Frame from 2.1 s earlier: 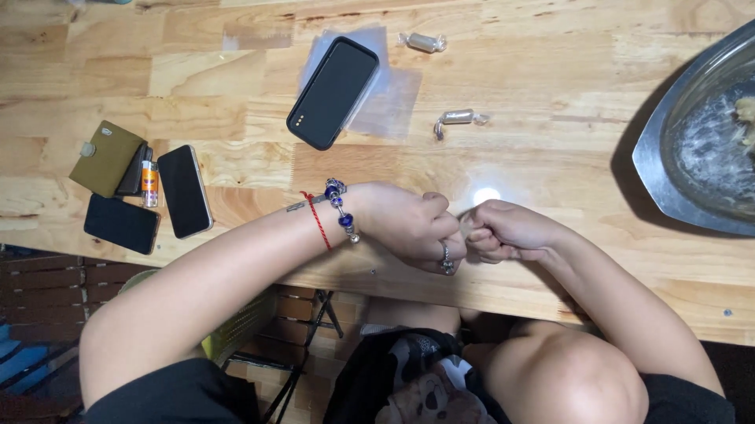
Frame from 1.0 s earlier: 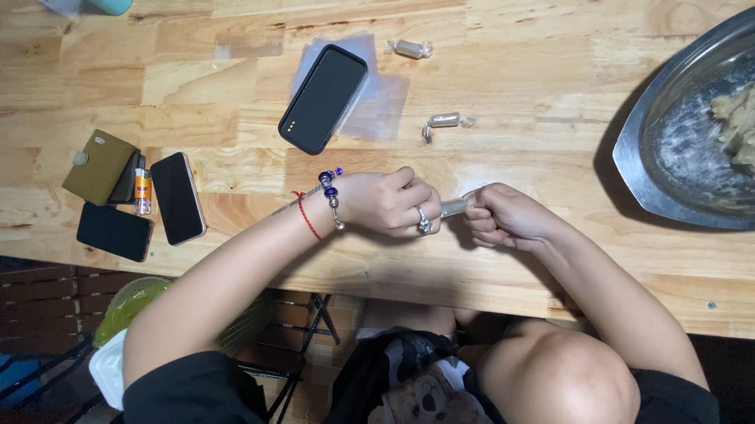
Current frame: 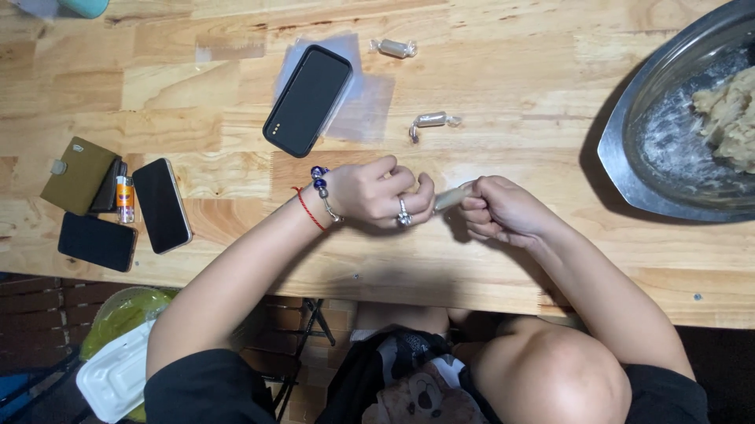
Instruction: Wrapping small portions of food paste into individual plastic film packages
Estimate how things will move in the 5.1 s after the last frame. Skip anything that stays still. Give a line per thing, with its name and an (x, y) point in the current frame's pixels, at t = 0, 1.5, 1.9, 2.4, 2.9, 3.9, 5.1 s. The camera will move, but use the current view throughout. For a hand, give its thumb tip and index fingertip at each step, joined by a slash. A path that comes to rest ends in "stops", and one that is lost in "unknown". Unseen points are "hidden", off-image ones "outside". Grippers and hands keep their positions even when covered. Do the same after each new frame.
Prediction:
wrapped paste roll: (449, 198) (467, 166) (464, 171) (462, 165) (458, 202) (457, 161) (469, 148)
left hand: (428, 205)/(424, 196) (443, 159)/(446, 144) (452, 164)/(460, 152) (443, 173)/(442, 128) (439, 160)/(440, 217) (435, 171)/(432, 168) (462, 158)/(470, 135)
right hand: (466, 198)/(484, 203) (492, 167)/(491, 196) (484, 171)/(488, 199) (487, 165)/(495, 186) (477, 214)/(488, 217) (494, 157)/(491, 195) (494, 147)/(494, 135)

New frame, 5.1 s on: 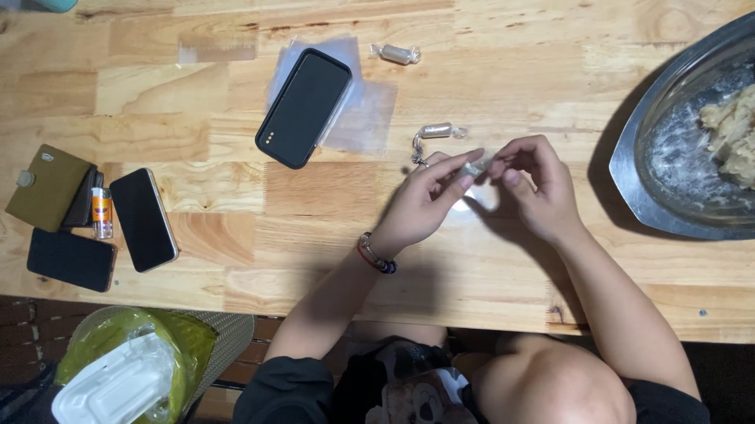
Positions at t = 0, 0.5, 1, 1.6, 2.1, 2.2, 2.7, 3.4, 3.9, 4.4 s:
wrapped paste roll: (477, 168) (484, 185) (480, 185) (469, 188) (472, 196) (473, 199) (479, 195) (478, 184) (473, 187) (479, 191)
left hand: (470, 180)/(478, 155) (467, 190)/(474, 196) (467, 187)/(478, 192) (472, 191)/(484, 186) (464, 169)/(477, 189) (466, 180)/(474, 195) (471, 194)/(479, 207) (455, 172)/(475, 159) (473, 194)/(472, 184) (484, 216)/(488, 181)
right hand: (503, 168)/(502, 154) (492, 185)/(489, 179) (487, 182)/(490, 183) (491, 187)/(508, 199) (484, 205)/(509, 219) (489, 201)/(510, 216) (494, 190)/(509, 202) (502, 187)/(504, 206) (492, 184)/(497, 210) (505, 190)/(515, 214)

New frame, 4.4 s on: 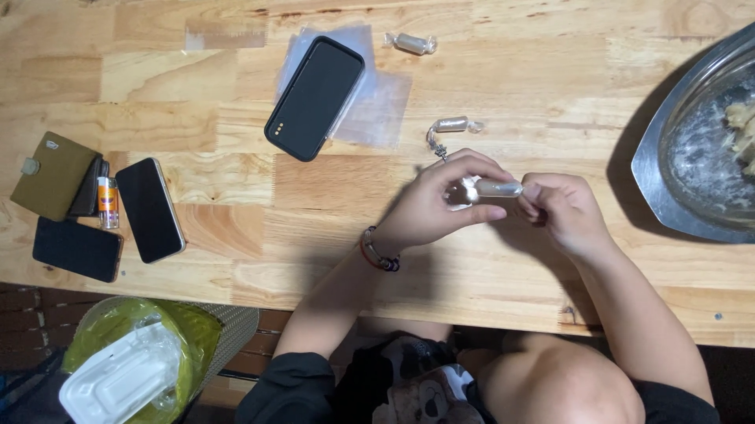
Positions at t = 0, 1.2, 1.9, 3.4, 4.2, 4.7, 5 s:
wrapped paste roll: (498, 188) (494, 179) (485, 177) (449, 92) stops
clear plastic film sheet: hidden hidden hidden hidden hidden (387, 106) (366, 86)
left hand: (505, 216)/(510, 179) (490, 194)/(492, 167) (494, 190)/(494, 166) (392, 125)/(393, 81) (386, 95)/(357, 62) (410, 117)/(390, 81) (370, 89)/(370, 89)
right hand: (525, 188)/(534, 213) (570, 161)/(533, 149) (516, 175)/(505, 163) (454, 232)/(445, 222) (397, 78)/(398, 77) (585, 64)/(562, 68) (544, 114)/(530, 125)

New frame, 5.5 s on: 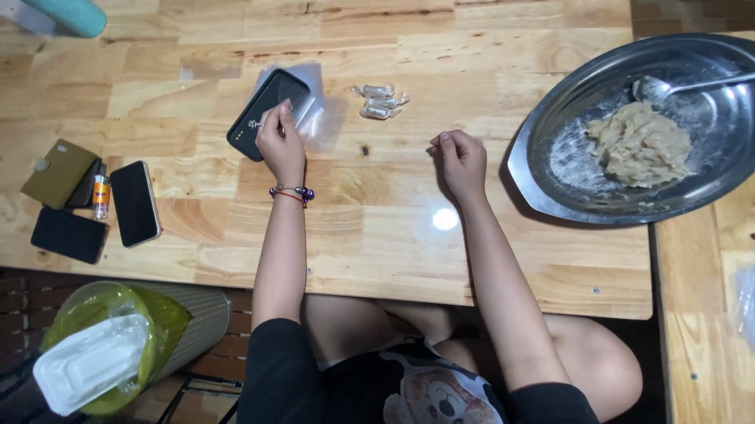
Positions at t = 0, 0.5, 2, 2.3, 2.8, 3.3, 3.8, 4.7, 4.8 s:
phone in thick black case: (268, 113) (268, 113) (241, 83) (252, 88) (258, 87) (273, 96) (267, 91) (287, 115) (286, 117)
clear plastic film sheet: (302, 113) (276, 100) (334, 199) (290, 155) (286, 149) (361, 202) (421, 253) (415, 237) (414, 236)
left hand: (283, 106)/(290, 102) (248, 99)/(258, 92) (252, 92)/(214, 90) (265, 97)/(215, 87) (269, 98)/(231, 86) (250, 99)/(235, 90) (267, 102)/(255, 88) (304, 94)/(301, 60) (304, 93)/(299, 57)
right hand: (444, 133)/(431, 143) (434, 128)/(425, 142) (333, 171)/(337, 176) (298, 135)/(303, 138) (299, 134)/(304, 137) (386, 176)/(387, 189) (442, 242)/(439, 253) (442, 224)/(436, 231) (440, 221)/(434, 229)

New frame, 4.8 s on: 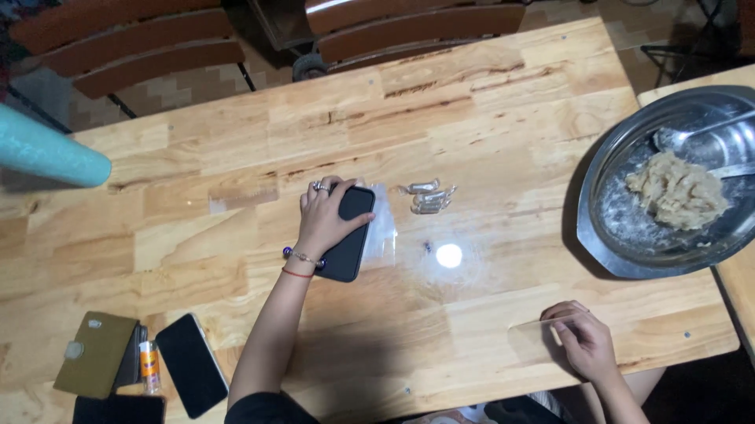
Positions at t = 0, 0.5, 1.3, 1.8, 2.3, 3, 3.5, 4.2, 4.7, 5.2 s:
clear plastic film sheet: (533, 339) (530, 319) (594, 306) (589, 287) (481, 255) (487, 255) (496, 257) (535, 267) (556, 278) (561, 280)
yellow-handled knife: (741, 170) (741, 170) (741, 170) (741, 170) (741, 170) (741, 170) (741, 170) (728, 223) (685, 226) (677, 234)
left hand: (373, 213)/(356, 177) (567, 397)/(531, 288) (587, 288)/(611, 292) (613, 286)/(618, 271) (486, 234)/(486, 219) (490, 237)/(496, 225) (494, 241)/(503, 230) (531, 249)/(546, 243) (552, 261)/(573, 259) (557, 263)/(580, 260)
right hand: (556, 318)/(548, 325) (539, 308)/(536, 316) (636, 305)/(653, 321) (621, 293)/(633, 284) unknown

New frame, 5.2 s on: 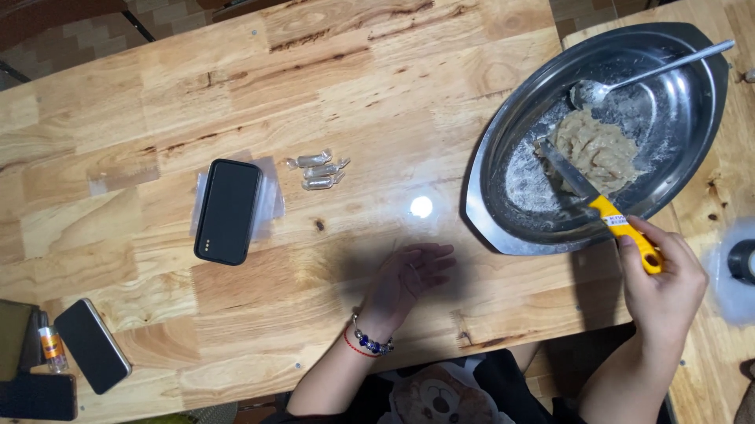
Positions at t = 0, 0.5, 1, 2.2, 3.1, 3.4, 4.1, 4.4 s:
clear plastic film sheet: (418, 271) (383, 287) (404, 275) (409, 275) (424, 265) stops
yellow-handled knife: (597, 200) (593, 203) (595, 234) (605, 222) (606, 220) (606, 217) (591, 201) (610, 198)
left hand: (417, 252)/(437, 250) (383, 281)/(398, 275) (403, 271)/(420, 270) (404, 272)/(422, 270) (409, 269)/(423, 271) stops
right hand: (628, 236)/(632, 219) (615, 264)/(622, 247) (624, 304)/(632, 294) (651, 287)/(653, 276) (664, 279)/(662, 270) (666, 272)/(661, 263) (648, 251)/(644, 251) (680, 228)/(664, 216)

